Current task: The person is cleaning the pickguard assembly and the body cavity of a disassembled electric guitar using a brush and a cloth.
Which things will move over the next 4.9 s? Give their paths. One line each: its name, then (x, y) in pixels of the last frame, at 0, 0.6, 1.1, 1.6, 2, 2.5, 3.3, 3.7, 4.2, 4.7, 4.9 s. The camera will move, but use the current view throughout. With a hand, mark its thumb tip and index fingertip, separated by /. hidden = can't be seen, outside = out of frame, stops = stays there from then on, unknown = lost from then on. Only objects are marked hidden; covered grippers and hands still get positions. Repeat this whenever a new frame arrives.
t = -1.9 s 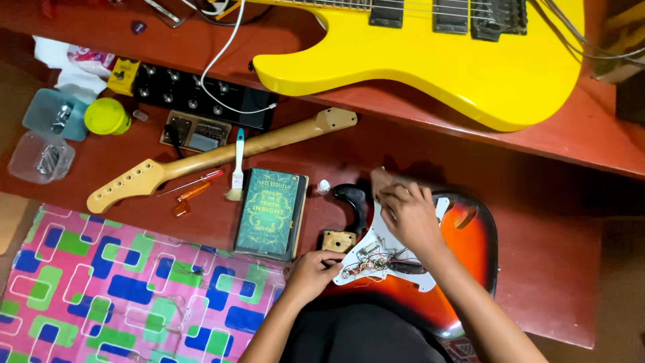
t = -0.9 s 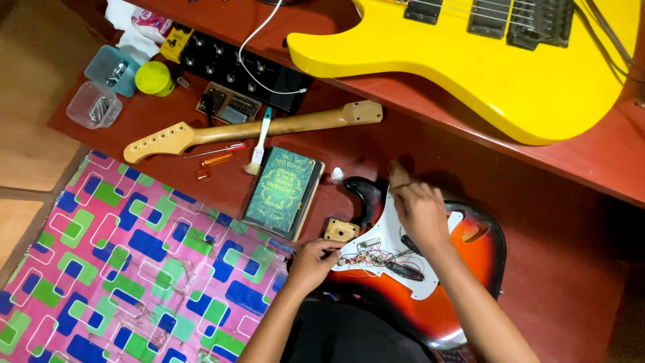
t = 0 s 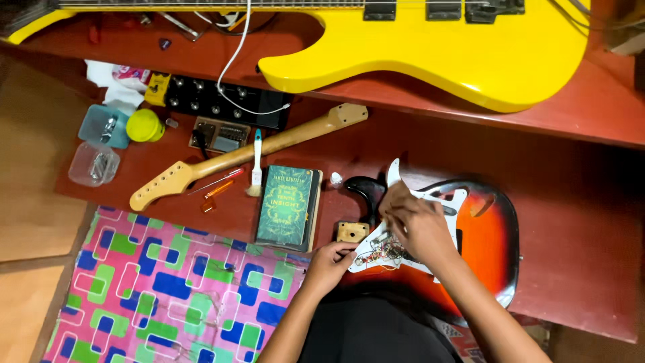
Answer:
small brown cloth: (395, 199) (392, 193) (385, 184) (484, 191) (468, 220) (472, 218) (459, 246) (473, 274) (443, 273) (423, 270) (421, 271)
white wired pickguard assembly: (398, 242) (402, 238) (400, 237) (409, 229) (416, 227) (429, 228) (433, 230) (444, 234) (438, 228) (420, 231) (417, 230)
left hand: (353, 254)/(358, 246) (354, 255)/(358, 249) (355, 255)/(359, 248) (357, 244)/(358, 247) (359, 247)/(364, 239) (366, 250)/(374, 236) (366, 255)/(376, 239) (370, 264)/(378, 240) (387, 261)/(382, 257) (381, 257)/(377, 250) (383, 254)/(379, 249)
right hand: (390, 223)/(391, 215) (388, 215)/(389, 221) (387, 204)/(386, 200) (490, 205)/(485, 202) (473, 238)/(471, 230) (468, 238)/(458, 223) (453, 272)/(445, 252) (461, 301)/(461, 285) (418, 290)/(421, 275) (398, 276)/(402, 267) (390, 274)/(399, 269)

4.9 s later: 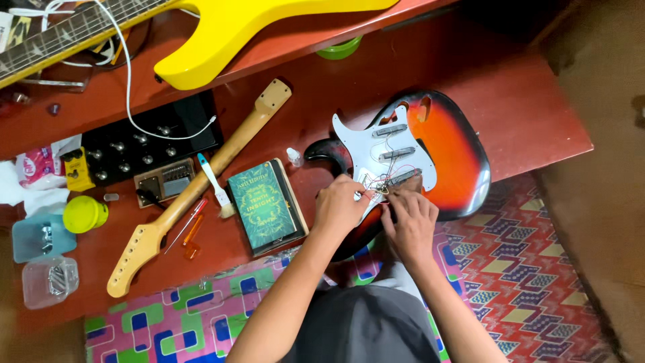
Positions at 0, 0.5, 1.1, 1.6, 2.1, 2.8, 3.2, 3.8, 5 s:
small brown cloth: (407, 187) (381, 198) (351, 211) (357, 173) (357, 180) (346, 143) (309, 213) (217, 223) (217, 218)
white wired pickguard assembly: (385, 156) (380, 160) (382, 161) (381, 160) (379, 159) (378, 168) (371, 160) (371, 160) (378, 165)
left hand: (369, 194)/(364, 193) (367, 192)/(364, 197) (349, 238)/(350, 227) (357, 227)/(357, 224) (354, 225)/(354, 224) (352, 225)/(352, 225) (272, 204)/(288, 205) (191, 237)/(188, 209) (330, 211)/(330, 203)
right hand: (384, 206)/(389, 197) (345, 264)/(340, 254) (352, 233)/(349, 225) (355, 168)/(352, 162) (363, 167)/(365, 170) (351, 153)/(359, 148) (283, 191)/(284, 190) (256, 256)/(264, 244) (430, 187)/(431, 174)

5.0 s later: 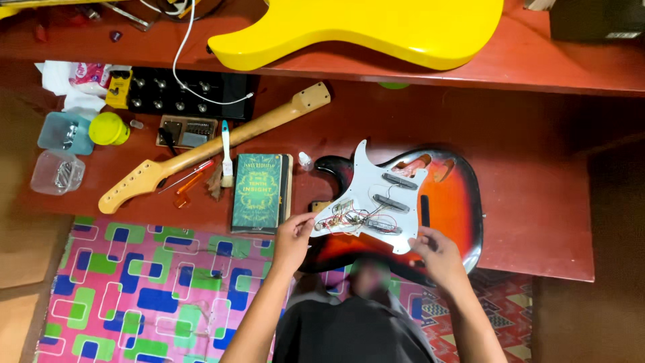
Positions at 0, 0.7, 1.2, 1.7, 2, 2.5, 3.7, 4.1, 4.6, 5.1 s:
white paintbrush with teal tip: (227, 156) (227, 156) (227, 156) (227, 149) (220, 141) (112, 146) (115, 155) stops
small clear bottle with white top: (304, 161) (304, 161) (304, 161) (306, 147) (317, 137) (139, 144) (143, 148) stops
wooden guitar neck: (218, 145) (218, 145) (218, 145) (218, 145) (218, 145) (218, 145) (213, 144) (211, 146) (225, 171) (231, 180)
left hand: (312, 222)/(315, 215) (307, 211)/(313, 205) (272, 215)/(279, 203) (229, 142)/(215, 137) (218, 141)/(214, 135) (113, 145)/(118, 134) (190, 159)/(181, 140) (171, 157)/(169, 143) (189, 191)/(191, 172) (193, 199)/(202, 178)
right hand: (412, 242)/(420, 230) (398, 236)/(416, 227) (388, 232)/(399, 220) (303, 141)/(313, 140) (311, 132)/(324, 137) (110, 140)/(129, 137) (276, 130)/(264, 116) (277, 141)/(267, 123) (280, 161)/(271, 142) (294, 177)/(286, 157)

